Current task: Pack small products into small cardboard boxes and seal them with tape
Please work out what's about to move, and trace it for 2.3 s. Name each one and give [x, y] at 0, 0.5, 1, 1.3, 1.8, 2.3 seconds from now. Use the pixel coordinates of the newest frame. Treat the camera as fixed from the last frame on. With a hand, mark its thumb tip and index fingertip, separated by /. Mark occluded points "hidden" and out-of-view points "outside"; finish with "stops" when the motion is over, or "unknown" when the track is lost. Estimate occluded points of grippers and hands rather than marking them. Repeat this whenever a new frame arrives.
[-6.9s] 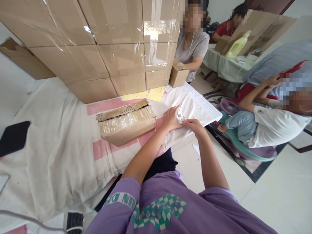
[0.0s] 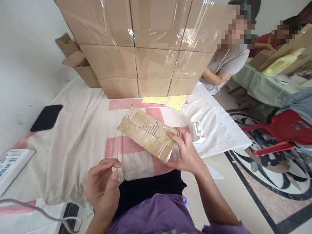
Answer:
taped brown cardboard box: [149, 133] [181, 107] [202, 89] stops
long cardboard box with worn tape: [85, 70] [85, 70] [85, 70] [85, 70] [85, 64] [67, 69]
blue product packet: hidden hidden [104, 75] [104, 75] [95, 74] [84, 72]
left hand: [118, 169]/[111, 164] [86, 126]/[80, 125] [56, 92]/[38, 97] [103, 84]/[82, 77] [93, 78]/[84, 78] [56, 83]/[68, 85]

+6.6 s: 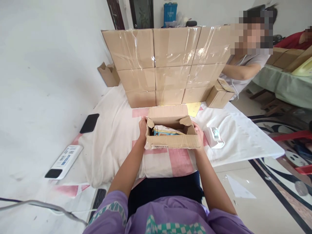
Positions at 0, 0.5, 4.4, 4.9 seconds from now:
long cardboard box with worn tape: [172, 130] [172, 129] [165, 133] [164, 133]
left hand: [145, 115]/[146, 123] [142, 115]/[138, 116] unknown
right hand: [195, 126]/[188, 122] [196, 126]/[189, 123] [190, 131]/[187, 119] [190, 132]/[186, 120]

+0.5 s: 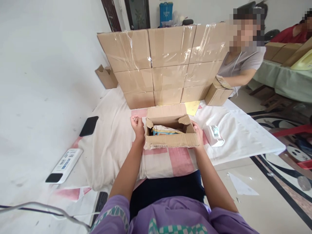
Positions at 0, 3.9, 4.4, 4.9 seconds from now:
long cardboard box with worn tape: [171, 129] [164, 133] [164, 133] [162, 134]
right hand: [195, 125]/[188, 122] [188, 131]/[185, 119] [189, 131]/[185, 120] [196, 138]/[195, 126]

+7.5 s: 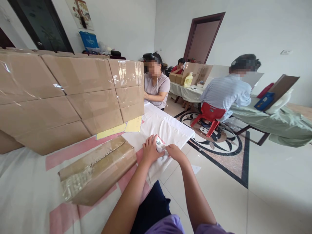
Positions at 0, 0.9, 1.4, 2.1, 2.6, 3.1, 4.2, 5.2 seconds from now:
left hand: [163, 151]/[157, 135] [162, 151]/[156, 135] [163, 151]/[156, 135] [163, 151]/[157, 135] [161, 150]/[157, 135] [163, 150]/[157, 135] [159, 157]/[162, 146] [86, 189]/[83, 200]

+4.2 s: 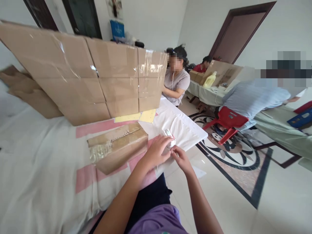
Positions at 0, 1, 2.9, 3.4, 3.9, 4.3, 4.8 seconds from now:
long cardboard box with worn tape: [118, 146] [118, 146] [121, 145] [183, 105] [165, 103] [152, 102] [152, 102]
open cardboard box with notched flaps: [37, 99] [37, 99] [37, 99] [37, 99] [37, 99] [37, 99] [41, 93]
left hand: [170, 149]/[175, 139] [112, 156]/[108, 165] [138, 126]/[134, 126] [91, 119]/[87, 124] [82, 125]/[83, 127] [48, 122]/[36, 117] [55, 109]/[34, 104]
right hand: [171, 150]/[171, 153] [146, 128]/[142, 120] [142, 146]/[139, 123] [190, 114]/[199, 107] unknown

